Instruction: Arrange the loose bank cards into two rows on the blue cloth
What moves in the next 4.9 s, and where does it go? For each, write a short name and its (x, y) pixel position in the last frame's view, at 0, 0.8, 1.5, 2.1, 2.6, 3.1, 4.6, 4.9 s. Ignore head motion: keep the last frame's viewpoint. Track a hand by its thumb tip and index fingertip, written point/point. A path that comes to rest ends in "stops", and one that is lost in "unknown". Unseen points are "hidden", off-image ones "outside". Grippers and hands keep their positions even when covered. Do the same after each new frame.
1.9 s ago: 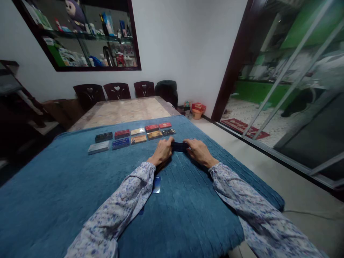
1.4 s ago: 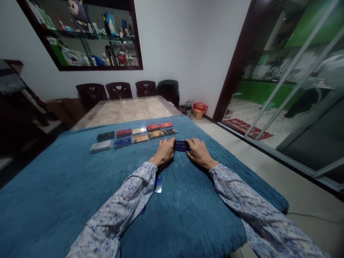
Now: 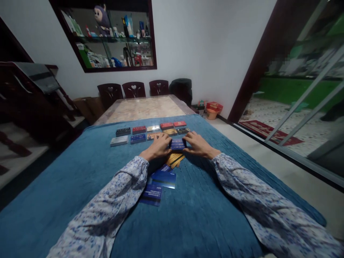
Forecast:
blue bank card: (178, 145) (150, 142) (136, 138) stops
left hand: (170, 150)/(172, 143) (145, 148)/(148, 141) (133, 144)/(136, 138) (133, 145)/(135, 142) (132, 145)/(136, 140) (135, 141)/(138, 136) (168, 161)/(170, 162) (165, 160)/(167, 160)
right hand: (183, 149)/(182, 140) (158, 146)/(156, 139) (146, 143)/(144, 137) (146, 143)/(145, 138) (146, 143)/(144, 137) (150, 138)/(148, 134) (178, 158)/(174, 153) (178, 158)/(174, 153)

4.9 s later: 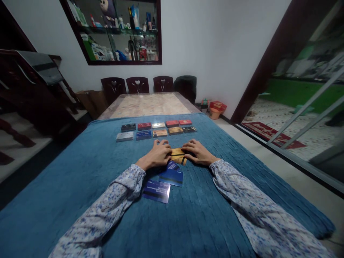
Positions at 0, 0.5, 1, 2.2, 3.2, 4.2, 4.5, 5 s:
gold bank card: (177, 153) (177, 152) (176, 151) (172, 144) (172, 141) (173, 131) stops
left hand: (170, 157)/(172, 157) (169, 157)/(170, 159) (170, 154)/(171, 157) (165, 144)/(169, 143) (167, 148)/(170, 137) (169, 136)/(169, 133) stops
right hand: (184, 156)/(179, 151) (183, 157)/(179, 152) (183, 152)/(179, 151) (181, 145)/(175, 140) (180, 146)/(175, 135) (180, 134)/(178, 130) (179, 133)/(177, 128) (177, 134)/(177, 130)

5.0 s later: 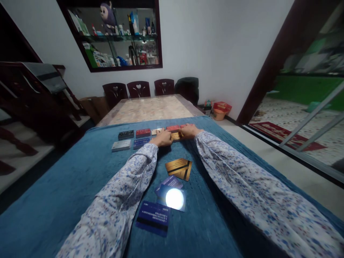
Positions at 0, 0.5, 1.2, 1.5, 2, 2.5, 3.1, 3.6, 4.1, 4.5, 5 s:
blue bank card: (173, 197) (173, 197) (173, 197) (173, 197) (173, 197) (173, 197) (164, 192) (152, 183) (151, 183) (148, 175) (146, 171)
left hand: (170, 141)/(170, 140) (171, 141)/(171, 140) (170, 142)/(170, 138) (169, 143)/(170, 138) (163, 154)/(167, 148) (163, 182)/(170, 177) (155, 187)/(163, 182) (146, 183)/(151, 177) (146, 188)/(149, 182) (142, 175)/(145, 176) (138, 171)/(140, 167)
right hand: (179, 140)/(179, 136) (182, 141)/(180, 137) (183, 141)/(178, 134) (183, 140)/(178, 132) (179, 143)/(177, 144) (172, 161)/(172, 161) (161, 167)/(159, 168) (160, 185)/(157, 176) (161, 188)/(157, 176) (160, 171)/(156, 170) (159, 165)/(153, 161)

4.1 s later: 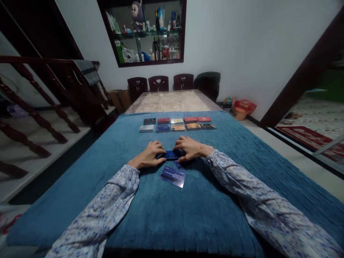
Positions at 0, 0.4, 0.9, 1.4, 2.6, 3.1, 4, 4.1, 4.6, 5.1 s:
blue bank card: (171, 155) (169, 148) (167, 146) (167, 146) (167, 146) (167, 146) (163, 132) (162, 130) (161, 127) (160, 127)
left hand: (165, 160)/(167, 156) (162, 150)/(164, 152) (159, 148)/(161, 145) (159, 149)/(164, 142) (161, 153)/(164, 143) (161, 153)/(164, 144) (157, 138)/(160, 133) (157, 137)/(159, 132) (157, 133)/(159, 128) (157, 132)/(159, 127)
right hand: (177, 162)/(174, 154) (177, 150)/(173, 149) (176, 145)/(171, 141) (176, 149)/(172, 141) (175, 151)/(174, 143) (175, 152)/(174, 144) (171, 138)/(169, 132) (170, 136)/(169, 131) (169, 132)/(168, 128) (168, 132)/(167, 128)

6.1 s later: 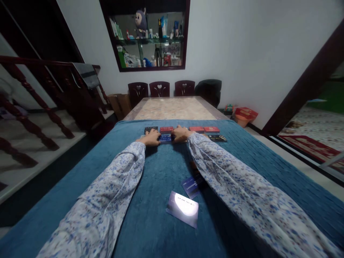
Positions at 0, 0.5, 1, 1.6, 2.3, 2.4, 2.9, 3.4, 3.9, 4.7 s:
gold bank card: (199, 165) (199, 165) (199, 165) (199, 165) (199, 165) (198, 164) (201, 164) (201, 163) (201, 162) (197, 156)
left hand: (159, 143)/(162, 139) (159, 143)/(162, 139) (158, 143)/(162, 137) (165, 156)/(169, 150) (185, 167)/(189, 163) (188, 168)/(191, 164) (198, 170)/(193, 170) (196, 169)/(193, 169) (193, 161)/(193, 164) (185, 157)/(191, 154)
right hand: (173, 143)/(173, 138) (173, 143)/(173, 138) (177, 139)/(174, 135) (187, 149)/(182, 146) (203, 163)/(200, 160) (205, 164)/(201, 160) (210, 169)/(202, 162) (208, 168)/(202, 162) (210, 161)/(203, 161) (205, 158)/(199, 151)

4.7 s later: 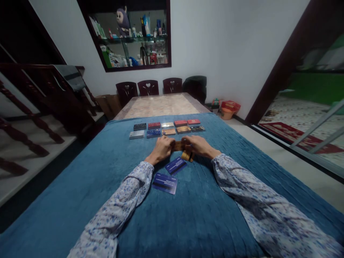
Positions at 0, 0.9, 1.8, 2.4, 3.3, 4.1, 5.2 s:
gold bank card: (179, 145) (178, 145) (179, 145) (182, 139) (183, 128) stops
left hand: (170, 147)/(175, 144) (171, 150)/(174, 144) (173, 151)/(175, 144) (177, 145)/(178, 141) (178, 133)/(178, 130) stops
right hand: (187, 147)/(182, 141) (186, 149)/(182, 141) (186, 150)/(183, 143) (189, 143)/(188, 139) (189, 132)/(185, 128) stops

